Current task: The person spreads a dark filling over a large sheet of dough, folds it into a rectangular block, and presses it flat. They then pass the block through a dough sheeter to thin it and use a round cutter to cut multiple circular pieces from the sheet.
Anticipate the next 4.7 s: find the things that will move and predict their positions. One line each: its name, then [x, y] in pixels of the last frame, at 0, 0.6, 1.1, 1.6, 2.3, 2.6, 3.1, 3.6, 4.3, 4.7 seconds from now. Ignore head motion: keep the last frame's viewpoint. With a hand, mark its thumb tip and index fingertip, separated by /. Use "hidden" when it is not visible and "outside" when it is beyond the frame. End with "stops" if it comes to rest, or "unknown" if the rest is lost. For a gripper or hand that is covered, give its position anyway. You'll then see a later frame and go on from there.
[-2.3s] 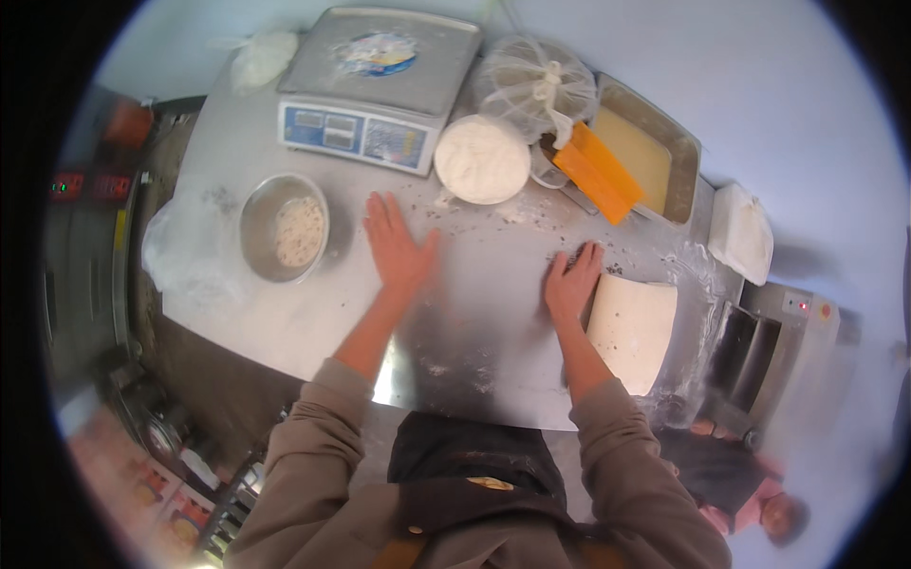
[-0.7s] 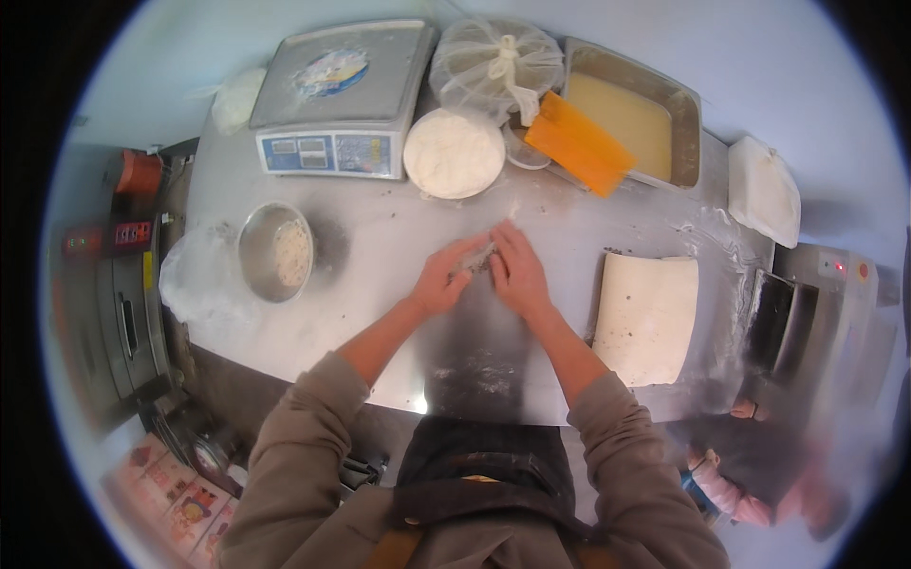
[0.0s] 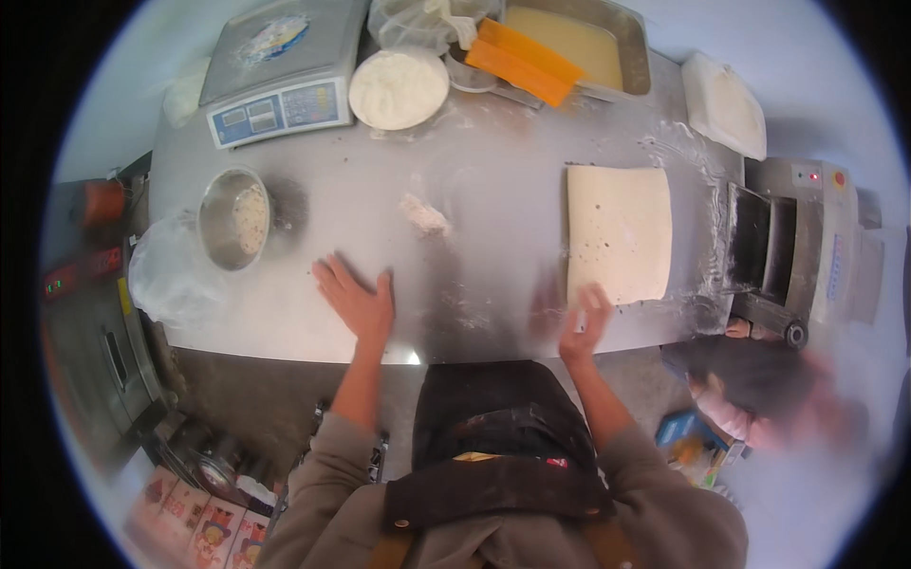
small pile of flour and filling crumbs: [424, 215] [424, 215] [424, 215] [424, 215] [424, 215] [414, 252] [400, 308] [390, 354] [385, 381] [548, 333]
left hand: [382, 274]/[329, 257] [458, 258]/[450, 211] [402, 292]/[394, 249] [393, 351]/[423, 352] [388, 325]/[424, 331] [393, 326]/[426, 329] [388, 329]/[408, 335] [387, 331]/[418, 336] [390, 350]/[403, 353] [549, 321]/[559, 316]
right hand: [573, 308]/[583, 288] [575, 315]/[594, 299] [462, 285]/[505, 271] [471, 245]/[478, 214] [472, 260]/[481, 228] [387, 314]/[370, 294] [380, 379]/[368, 371] [344, 320]/[318, 296] [487, 342]/[484, 329] [578, 295]/[554, 285]

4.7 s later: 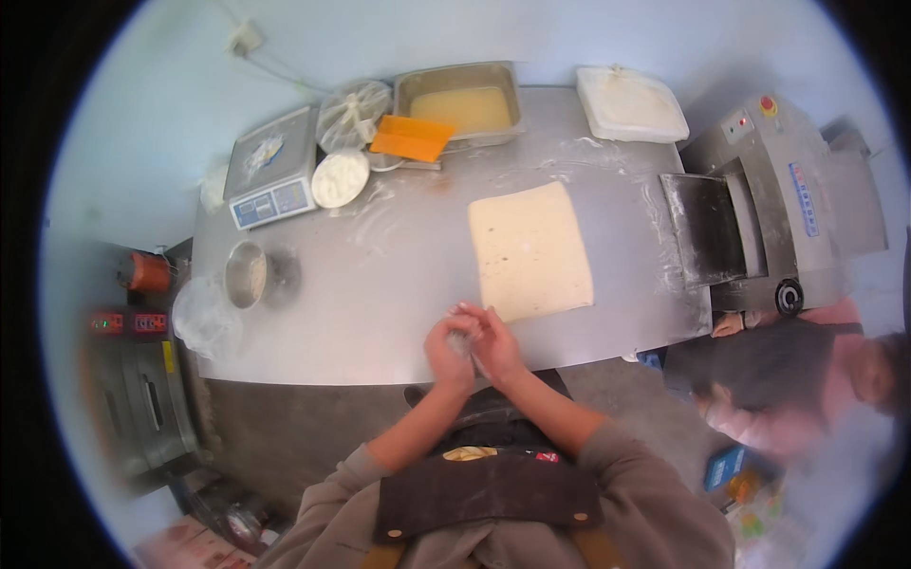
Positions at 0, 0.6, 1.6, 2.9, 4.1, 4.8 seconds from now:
small pile of flour and filling crumbs: [460, 341] [612, 275] hidden hidden hidden hidden
left hand: [451, 327]/[466, 325] [581, 261]/[589, 228] [534, 242]/[540, 239] [502, 232]/[481, 210] [512, 234]/[503, 224] [482, 219]/[478, 205]
right hand: [490, 308]/[468, 303] [608, 259]/[601, 259] [634, 223]/[621, 220] [500, 196]/[492, 188] [505, 227]/[511, 221] [514, 223]/[513, 209]

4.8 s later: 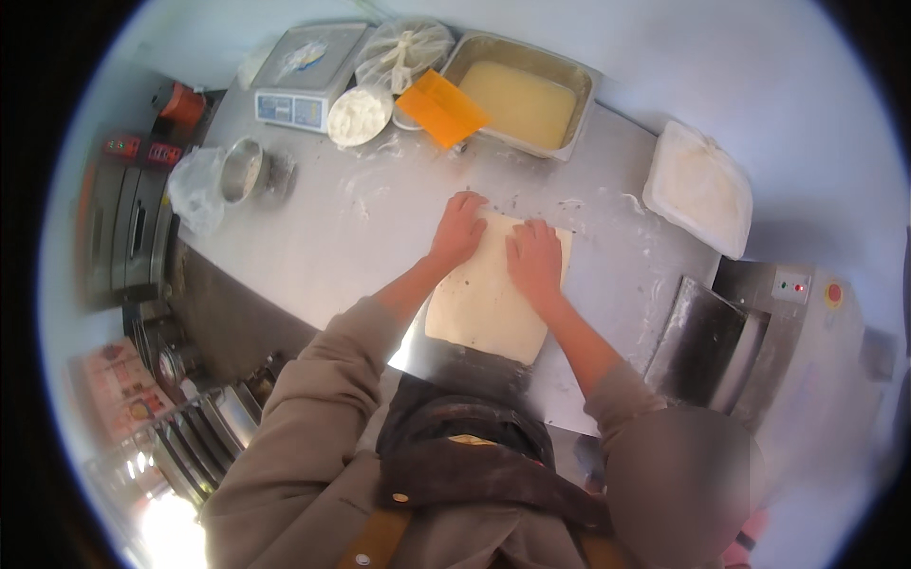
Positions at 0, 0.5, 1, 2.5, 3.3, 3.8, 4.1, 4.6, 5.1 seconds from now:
left hand: [479, 223]/[482, 206] [436, 327]/[425, 300] [419, 334]/[407, 310] [464, 297]/[437, 266] [461, 290]/[432, 261] [481, 274]/[444, 247] [482, 280]/[445, 251] [481, 279]/[443, 250] [495, 264]/[466, 220]
right hand: [505, 245]/[513, 230] [430, 314]/[427, 285] [431, 343]/[419, 311] [494, 380]/[462, 347] [497, 353]/[477, 316] [498, 323]/[493, 276] [473, 260]/[463, 216] [475, 258]/[463, 212] [494, 261]/[490, 211]

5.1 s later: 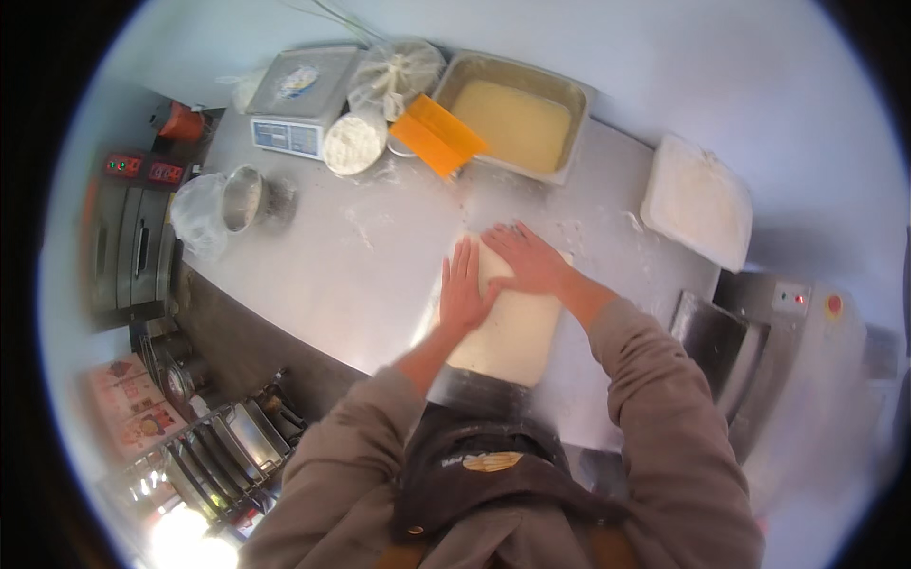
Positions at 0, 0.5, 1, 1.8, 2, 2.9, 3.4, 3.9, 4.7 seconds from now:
left hand: [495, 287]/[465, 245] [499, 294]/[491, 240] [509, 309]/[515, 255] [506, 323]/[522, 267] [497, 333]/[519, 278] [477, 371]/[501, 318] [471, 380]/[493, 334] [429, 398]/[427, 359] [442, 327]/[413, 302]
right hand: [494, 285]/[488, 235] [506, 277]/[526, 233] [515, 268]/[530, 239] [499, 285]/[523, 250] [496, 302]/[516, 264] [486, 358]/[500, 312] [488, 370]/[492, 331] [442, 356]/[428, 319] [437, 328]/[422, 293]

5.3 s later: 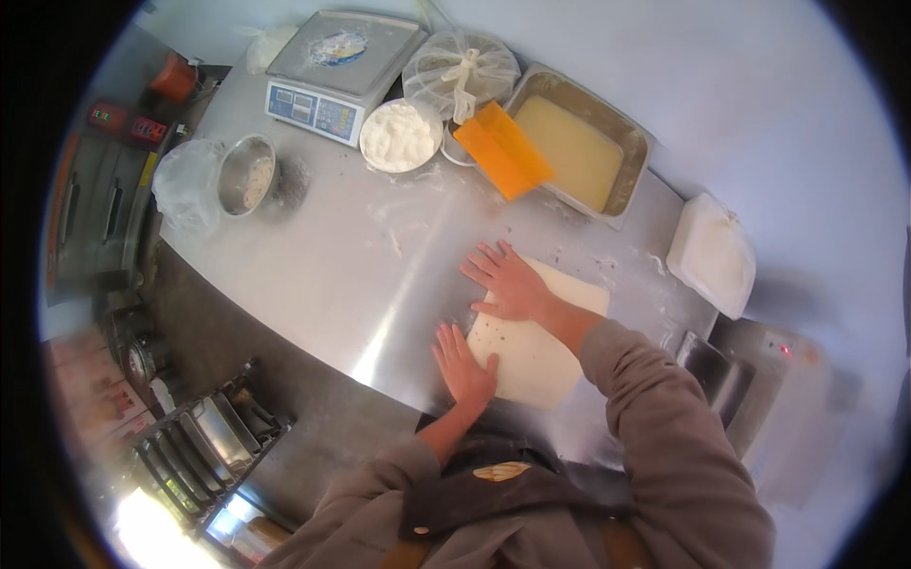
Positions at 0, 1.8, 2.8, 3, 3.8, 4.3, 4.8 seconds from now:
left hand: [494, 354]/[452, 325] [478, 356]/[449, 324] [492, 364]/[464, 324] [515, 364]/[509, 322] [515, 378]/[545, 350] [497, 402]/[553, 375] [500, 397]/[554, 375]
right hand: [476, 303]/[468, 263] [558, 299]/[566, 256] [538, 346]/[577, 324] [535, 356]/[574, 335] [528, 312]/[539, 277] [509, 322]/[503, 277] [490, 303]/[486, 258]

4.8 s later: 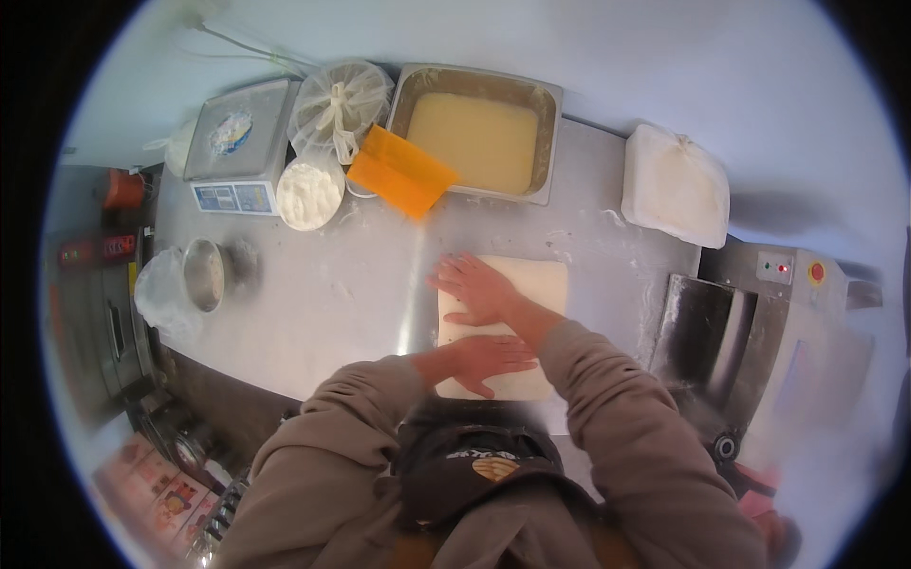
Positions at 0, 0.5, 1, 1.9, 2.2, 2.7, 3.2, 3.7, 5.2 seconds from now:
left hand: [489, 396]/[535, 362] [487, 376]/[536, 331] [479, 311]/[479, 254] [497, 334]/[488, 283] [496, 347]/[493, 299] [494, 371]/[504, 328] [484, 372]/[476, 334] [440, 365]/[422, 341] [468, 319]/[422, 312]
right hand: [449, 313]/[431, 272] [485, 296]/[469, 260] [513, 284]/[512, 243] [494, 307]/[514, 266] [496, 315]/[515, 276] [495, 354]/[508, 315] [495, 363]/[505, 331] [463, 396]/[441, 360] [502, 414]/[471, 384]

